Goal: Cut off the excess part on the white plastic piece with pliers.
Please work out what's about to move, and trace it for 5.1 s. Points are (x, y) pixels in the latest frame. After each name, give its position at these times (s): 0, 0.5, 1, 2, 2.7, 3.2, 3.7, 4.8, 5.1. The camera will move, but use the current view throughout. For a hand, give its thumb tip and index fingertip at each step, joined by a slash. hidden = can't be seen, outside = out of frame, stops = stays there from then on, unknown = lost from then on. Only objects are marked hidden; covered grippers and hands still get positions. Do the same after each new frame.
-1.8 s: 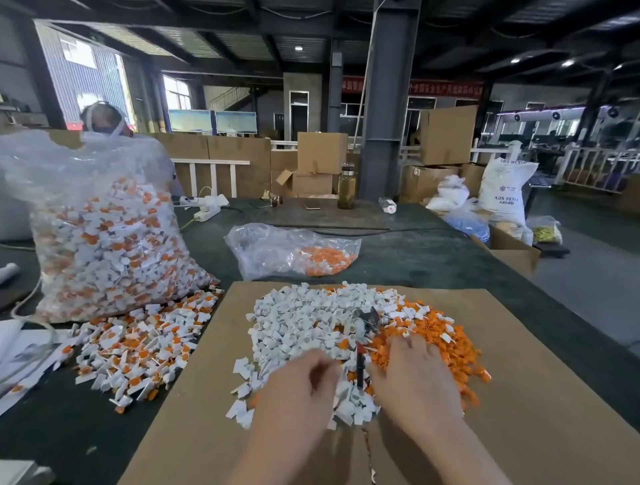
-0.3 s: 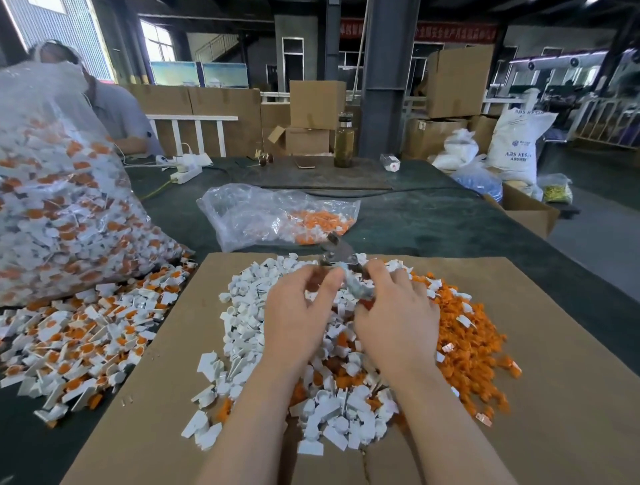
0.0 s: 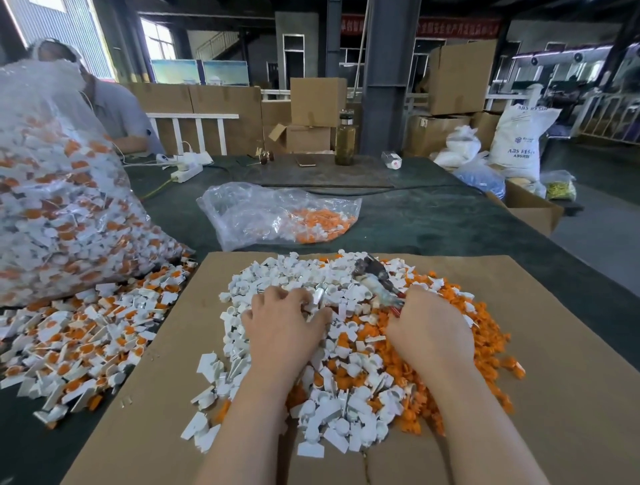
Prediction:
red-handled pliers with tape: (381, 288) (372, 297) (370, 300) (366, 272) (366, 272) (380, 269) (379, 271) (367, 272) (369, 273)
small white plastic piece: hidden hidden hidden (344, 285) (345, 293) (339, 285) (346, 288) (351, 281) (330, 277)
small orange plastic piece: hidden hidden hidden hidden hidden (361, 283) (359, 281) (359, 284) (340, 276)
left hand: (327, 303)/(311, 292) (308, 296)/(305, 290) (302, 297)/(303, 292) (348, 285)/(356, 274) (353, 294)/(348, 284) (346, 285)/(345, 269) (356, 292)/(346, 286) (353, 283)/(352, 275) (335, 275)/(333, 274)
right hand: (400, 309)/(408, 315) (386, 317)/(393, 309) (385, 317)/(393, 296) (358, 290)/(364, 282) (356, 292)/(360, 283) (362, 283)/(366, 276) (362, 283)/(369, 278) (362, 290)/(363, 279) (359, 295)/(358, 287)

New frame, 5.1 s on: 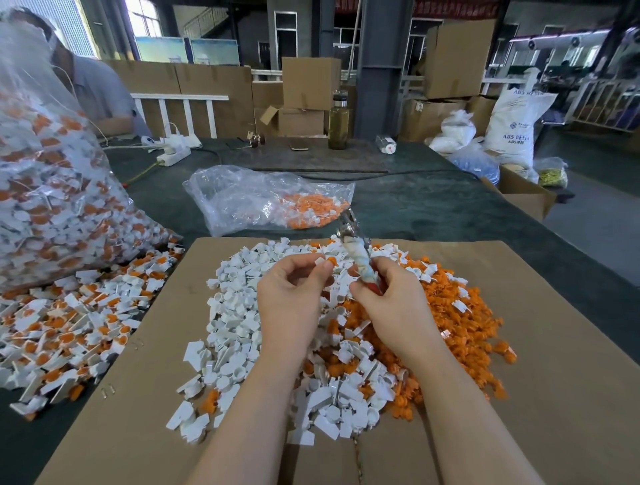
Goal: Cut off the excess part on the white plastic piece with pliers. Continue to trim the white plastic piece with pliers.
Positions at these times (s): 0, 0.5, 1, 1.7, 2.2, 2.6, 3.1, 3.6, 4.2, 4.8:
red-handled pliers with tape: (361, 258) (365, 254) (365, 254) (348, 281) (344, 283) (343, 284) (359, 270) (376, 273) (354, 291) (356, 291)
small white plastic piece: (321, 262) (329, 266) (338, 268) (303, 253) (301, 252) (299, 253) (173, 279) hidden hidden hidden
small orange plastic piece: (331, 261) (337, 267) (346, 268) (312, 251) (310, 251) (308, 252) hidden hidden hidden hidden
left hand: (326, 260)/(324, 258) (331, 262)/(331, 262) (343, 267)/(343, 264) (308, 254)/(307, 248) (306, 254)/(307, 248) (306, 256)/(307, 249) (174, 284)/(177, 278) (194, 270)/(186, 263) (327, 305)/(317, 290) (332, 306)/(319, 298)
right hand: (351, 280)/(350, 272) (350, 268)/(354, 270) (350, 267)/(359, 276) (338, 302)/(347, 298) (345, 308)/(337, 302) (346, 308)/(341, 307) (363, 291)/(361, 282) (382, 292)/(384, 293) (363, 308)/(372, 302) (371, 308)/(377, 300)

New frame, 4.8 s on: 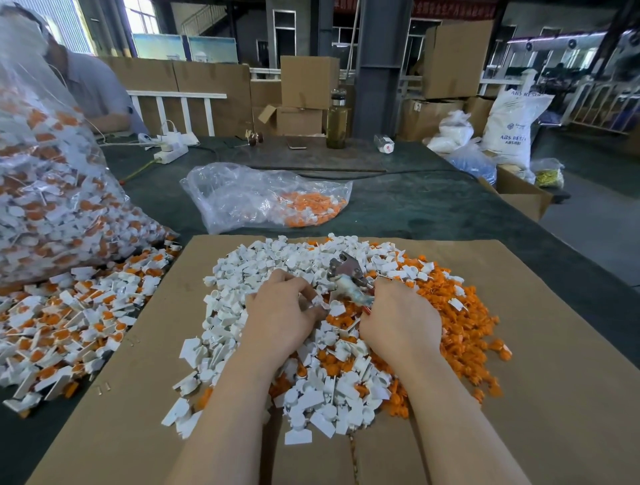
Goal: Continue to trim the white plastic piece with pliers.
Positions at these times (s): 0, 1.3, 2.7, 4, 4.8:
red-handled pliers with tape: (353, 289) (358, 257) (367, 252) (347, 274) (342, 285)
small white plastic piece: hidden (340, 271) (342, 266) (302, 248) (299, 253)
small orange plastic piece: hidden hidden (349, 267) (312, 247) (307, 250)
left hand: (328, 304)/(316, 296) (341, 279)/(351, 253) (344, 268)/(344, 264) (306, 250)/(304, 247) (306, 255)/(306, 251)
right hand: (367, 306)/(373, 298) (348, 277)/(349, 265) (350, 271)/(364, 253) (337, 300)/(347, 296) (345, 308)/(337, 308)

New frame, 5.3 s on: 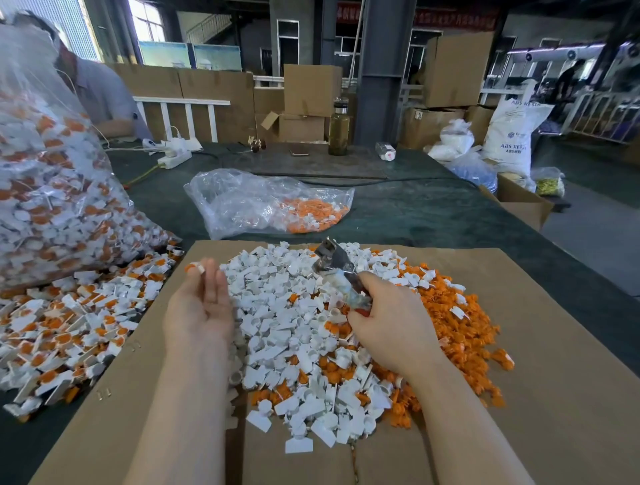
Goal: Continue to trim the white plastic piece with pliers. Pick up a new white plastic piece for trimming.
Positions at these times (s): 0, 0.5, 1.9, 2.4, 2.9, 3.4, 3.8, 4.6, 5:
red-handled pliers with tape: (346, 283) (350, 280) (380, 283) (372, 271) (352, 263) (397, 247) (400, 247) (403, 243) (397, 241)
small white plastic piece: (198, 267) hidden (196, 283) stops
small orange plastic piece: (191, 268) hidden (201, 281) stops
small orange plastic piece: hidden hidden hidden hidden hidden (363, 290) (350, 283) (360, 276) (354, 276)
left hand: (200, 267)/(203, 263) (200, 264)/(201, 263) (317, 301)/(288, 286) (317, 305)/(321, 284) (350, 300)/(349, 287) (364, 300)/(371, 276) (351, 289)/(343, 279) (336, 305)/(334, 291) (341, 281)/(337, 278)
right hand: (349, 308)/(350, 303) (350, 303)/(354, 298) (394, 304)/(404, 302) (374, 293)/(383, 287) (352, 286)/(357, 280) (366, 287)/(366, 275) (360, 284)/(366, 274) (365, 271)/(378, 267) (359, 271)/(370, 267)

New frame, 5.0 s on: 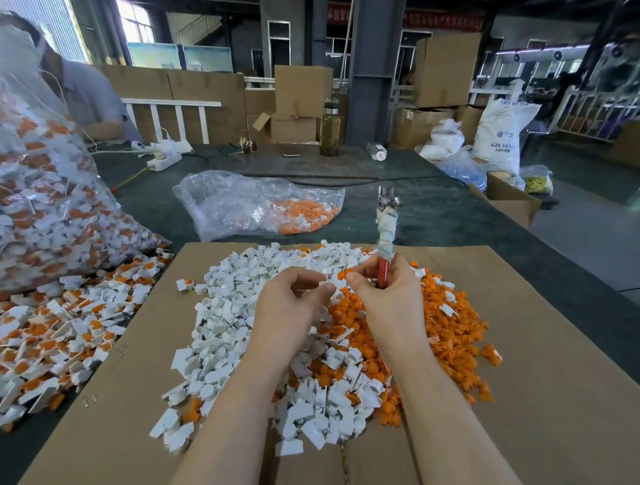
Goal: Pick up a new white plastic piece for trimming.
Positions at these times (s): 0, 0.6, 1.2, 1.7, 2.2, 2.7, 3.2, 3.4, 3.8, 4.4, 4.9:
red-handled pliers with tape: (385, 240) (376, 241) (380, 239) (378, 240) (372, 243) (355, 244) (345, 254) (340, 273) (334, 282) (329, 285) (353, 269)
small white plastic piece: (325, 284) (313, 273) (323, 270) (326, 269) (332, 270) (326, 271) (302, 262) (292, 255) (286, 256) (284, 258) (171, 292)
small orange plastic piece: (343, 275) (337, 275) (338, 271) (338, 269) (342, 268) (339, 268) (311, 261) (301, 255) (295, 254) (292, 258) (165, 291)
left hand: (330, 280)/(326, 278) (320, 281)/(321, 270) (328, 278)/(325, 277) (333, 276)/(329, 275) (339, 277)/(337, 275) (333, 269)/(326, 275) (307, 263)/(306, 265) (295, 258)/(295, 260) (290, 259)/(291, 259) (287, 260)/(290, 261) (172, 296)/(174, 290)
right hand: (348, 270)/(359, 266) (339, 271)/(353, 268) (342, 267)/(357, 260) (342, 266)/(359, 258) (341, 266)/(358, 256) (340, 273)/(348, 253) (334, 286)/(338, 274) (336, 305)/(346, 293) (338, 317)/(343, 306) (339, 308)/(333, 307) (361, 291)/(365, 300)

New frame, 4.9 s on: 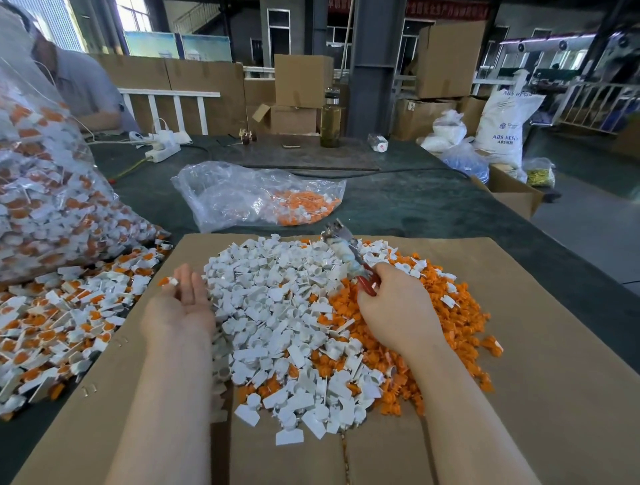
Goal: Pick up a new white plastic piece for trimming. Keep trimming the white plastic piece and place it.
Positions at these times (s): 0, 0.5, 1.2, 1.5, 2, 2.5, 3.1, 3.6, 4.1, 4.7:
red-handled pliers with tape: (354, 260) (360, 267) (341, 273) (352, 244) (352, 239) (353, 239) (347, 239) (342, 258) (339, 272) (332, 275)
small white plastic piece: hidden hidden hidden (317, 268) (321, 266) (332, 261) (329, 262) (300, 253) (285, 246) (287, 248)
small orange plastic piece: hidden hidden hidden (342, 276) (338, 263) (342, 261) (339, 262) (309, 251) (295, 245) (296, 246)
left hand: (172, 286)/(174, 281) (246, 256)/(245, 248) (328, 291)/(315, 290) (320, 267)/(316, 260) (330, 267)/(319, 262) (340, 263)/(336, 258) (338, 261)/(330, 259) (306, 254)/(302, 252) (290, 248)/(287, 245) (293, 253)/(292, 248)
right hand: (362, 282)/(366, 291) (367, 288)/(373, 297) (351, 292)/(356, 289) (346, 268)/(351, 269) (341, 261)/(346, 254) (344, 262)/(351, 250) (341, 264)/(340, 258) (339, 294)/(344, 284) (337, 311)/(343, 294) (344, 305)/(337, 299)

